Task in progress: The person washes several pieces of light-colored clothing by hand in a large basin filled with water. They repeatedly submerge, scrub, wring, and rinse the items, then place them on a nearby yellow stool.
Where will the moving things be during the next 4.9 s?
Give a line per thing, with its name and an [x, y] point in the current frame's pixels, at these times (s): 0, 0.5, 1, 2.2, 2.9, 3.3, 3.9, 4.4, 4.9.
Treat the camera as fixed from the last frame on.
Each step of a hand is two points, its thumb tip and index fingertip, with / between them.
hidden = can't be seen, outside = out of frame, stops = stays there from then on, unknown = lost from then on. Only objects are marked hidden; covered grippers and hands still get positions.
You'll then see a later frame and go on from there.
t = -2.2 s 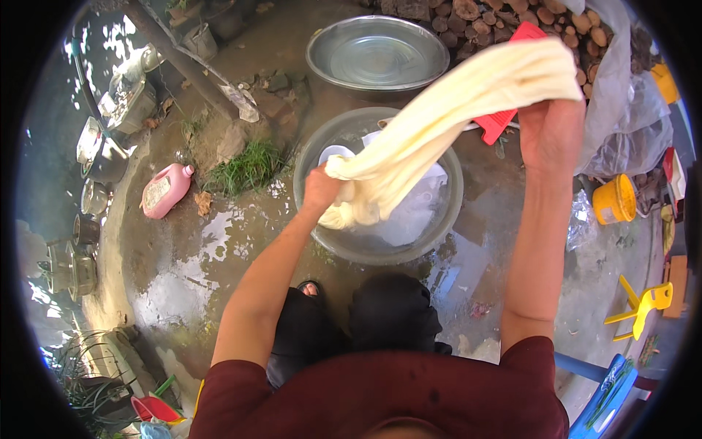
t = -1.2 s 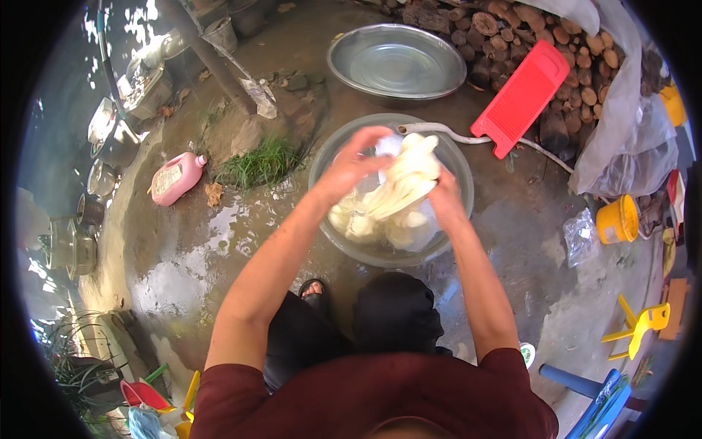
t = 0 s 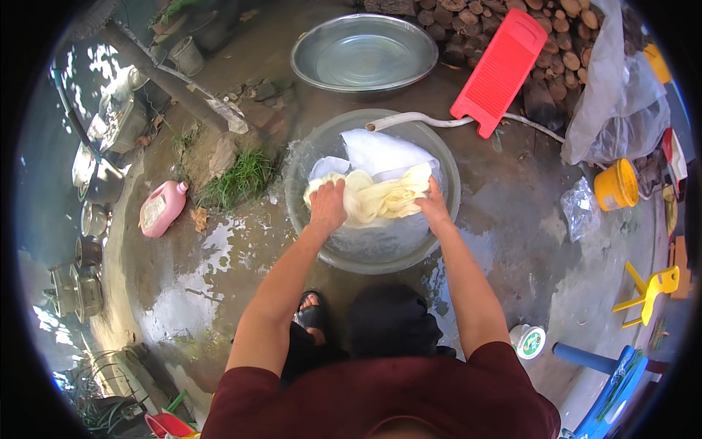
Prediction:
pale yellow garment: [373, 198] [350, 167] [331, 171] [341, 163] [329, 218] [322, 193] [324, 201] [317, 218] [308, 179]
left hand: [336, 202]/[338, 186] [336, 152]/[327, 116] [235, 176]/[226, 150] [317, 168]/[316, 143] [284, 155]/[317, 157] [260, 172]/[307, 156] [305, 165]/[292, 156] [320, 180]/[283, 163] [327, 180]/[285, 143]
right hand: [418, 202]/[429, 177] [369, 232]/[396, 188] [409, 148]/[406, 140] [368, 206]/[344, 208] [333, 187]/[308, 200] [323, 177]/[301, 173] [324, 239]/[330, 220] [337, 254]/[344, 233] [368, 179]/[351, 181]

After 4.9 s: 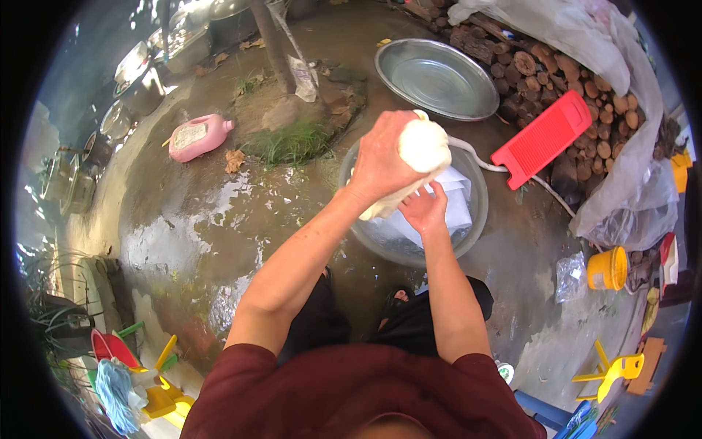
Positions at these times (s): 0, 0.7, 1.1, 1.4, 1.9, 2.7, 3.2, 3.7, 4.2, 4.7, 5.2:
pale yellow garment: [420, 154] [379, 168] [384, 181] [389, 166] [398, 169] [397, 170] [403, 181] [400, 196] [287, 118] [224, 166] [228, 141]
left hand: [433, 161]/[416, 119] [353, 131]/[335, 127] [361, 140]/[339, 146] [351, 114]/[366, 115] [428, 150]/[422, 115] [357, 137]/[367, 141] [401, 152]/[413, 158] [401, 162]/[402, 164] [264, 37]/[255, 40] [200, 187]/[206, 162] [147, 197]/[150, 191]
right hand: [426, 183]/[410, 179] [432, 176]/[424, 162] [422, 168]/[417, 159] [426, 161]/[401, 157] [408, 173]/[367, 175] [442, 146]/[437, 130] [407, 166]/[412, 143] [401, 184]/[402, 159] [349, 181]/[366, 143] [229, 125]/[217, 116] [252, 101]/[267, 76]

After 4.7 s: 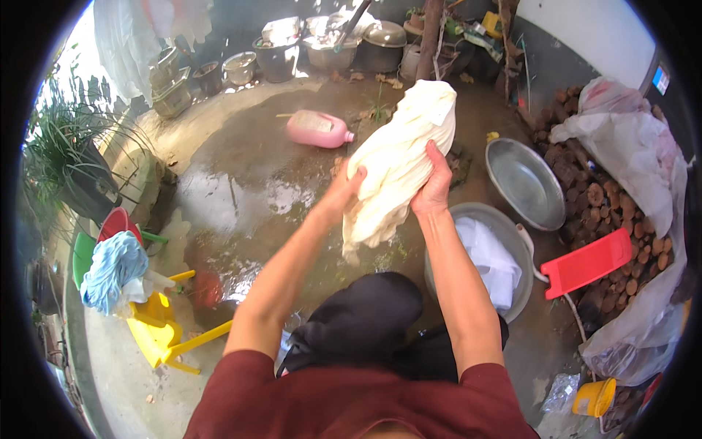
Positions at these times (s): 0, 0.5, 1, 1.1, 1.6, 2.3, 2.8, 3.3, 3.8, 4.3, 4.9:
pale yellow garment: [397, 162] [412, 148] [442, 137] [441, 127] [385, 136] [364, 153] [492, 159] [529, 191] [518, 156] [449, 124] [441, 154]
left hand: [369, 164]/[368, 151] [296, 141]/[296, 140] [398, 207]/[382, 146] [413, 217]/[387, 156] [325, 106]/[344, 94] [314, 100]/[315, 87] [417, 128]/[418, 123] [482, 178]/[481, 167] [467, 96]/[462, 73] [468, 25]/[460, 1] [414, 106]/[412, 103]
right hand: [433, 140]/[412, 127] [461, 137]/[466, 127] [474, 94]/[485, 79] [497, 79]/[485, 66] [486, 172]/[463, 150] [401, 140]/[400, 116] [572, 105]/[560, 86] [613, 170]/[609, 150] [621, 161]/[610, 141] [464, 183]/[477, 152] [490, 125]/[478, 108]

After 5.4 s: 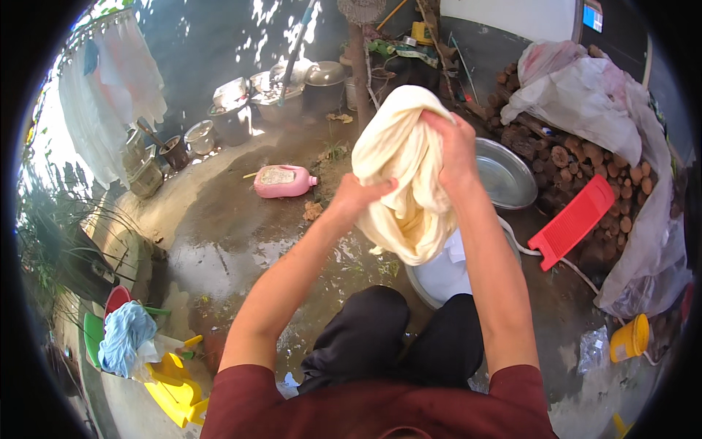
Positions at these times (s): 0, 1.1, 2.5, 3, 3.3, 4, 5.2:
pale yellow garment: [406, 176] [327, 161] [358, 132] [398, 134] [301, 170] [139, 254] [121, 322]
left hand: [397, 182]/[388, 165] [279, 92]/[299, 80] [286, 144]/[310, 144] [378, 209]/[331, 134] [333, 182]/[297, 169] [92, 218]/[101, 209] [102, 324]/[95, 303]
right hand: [426, 112]/[423, 110] [407, 192]/[408, 186] [429, 47]/[404, 35] [439, 70]/[416, 60] [292, 105]/[285, 96] [434, 385]/[411, 372] [357, 240]/[359, 196]

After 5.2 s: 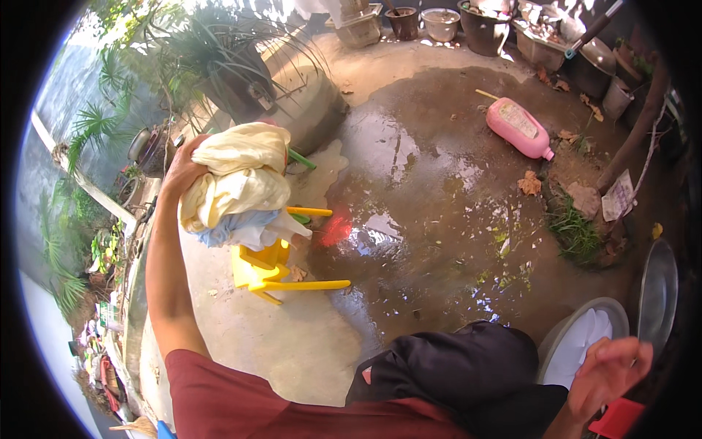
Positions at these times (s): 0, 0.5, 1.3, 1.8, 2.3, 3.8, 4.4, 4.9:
pale yellow garment: [239, 176] [253, 179] [260, 174] [258, 163] stops
white garment: [579, 342] [579, 342] [579, 342] [579, 342] [579, 342] [600, 376] [581, 369] [580, 365]
left hand: [211, 168]/[216, 140] [231, 165]/[237, 150] [253, 157]/[248, 143] [231, 136]/[233, 137] [252, 97]/[249, 87] [579, 377]/[592, 373] [560, 352]/[566, 348] [582, 337]/[579, 335]
right hand: [601, 390]/[642, 336] [596, 333]/[600, 323] [577, 316]/[577, 314] [577, 316]/[577, 312] [619, 350]/[619, 345] [582, 395]/[585, 386] [566, 390]/[571, 386] [580, 384]/[581, 382]

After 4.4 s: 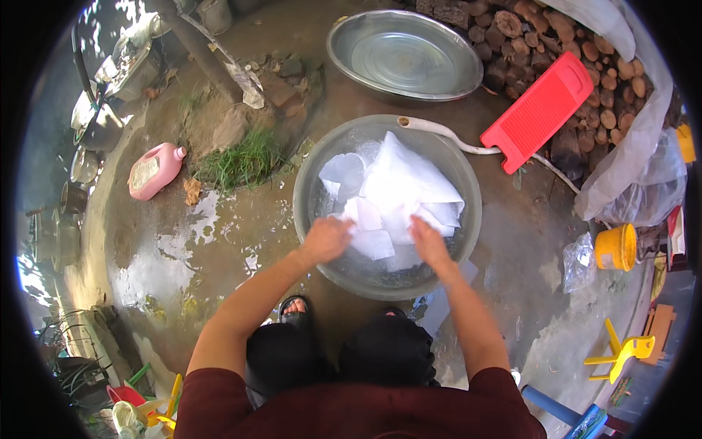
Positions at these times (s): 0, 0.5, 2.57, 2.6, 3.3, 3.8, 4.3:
white garment: [395, 203] [383, 209] [378, 217] [375, 215] [371, 219] [358, 222] [361, 238]
left hand: [347, 238]/[349, 225] [338, 207]/[340, 205] [356, 209]/[355, 197] [344, 199]/[346, 196] [369, 224]/[370, 195] [316, 207]/[313, 201] [348, 225]/[337, 186]
right hand: [414, 229]/[415, 218] [415, 211]/[414, 205] [394, 198]/[389, 170] [405, 194]/[400, 162] [381, 216]/[362, 203] [405, 265]/[404, 254] [329, 212]/[325, 198]

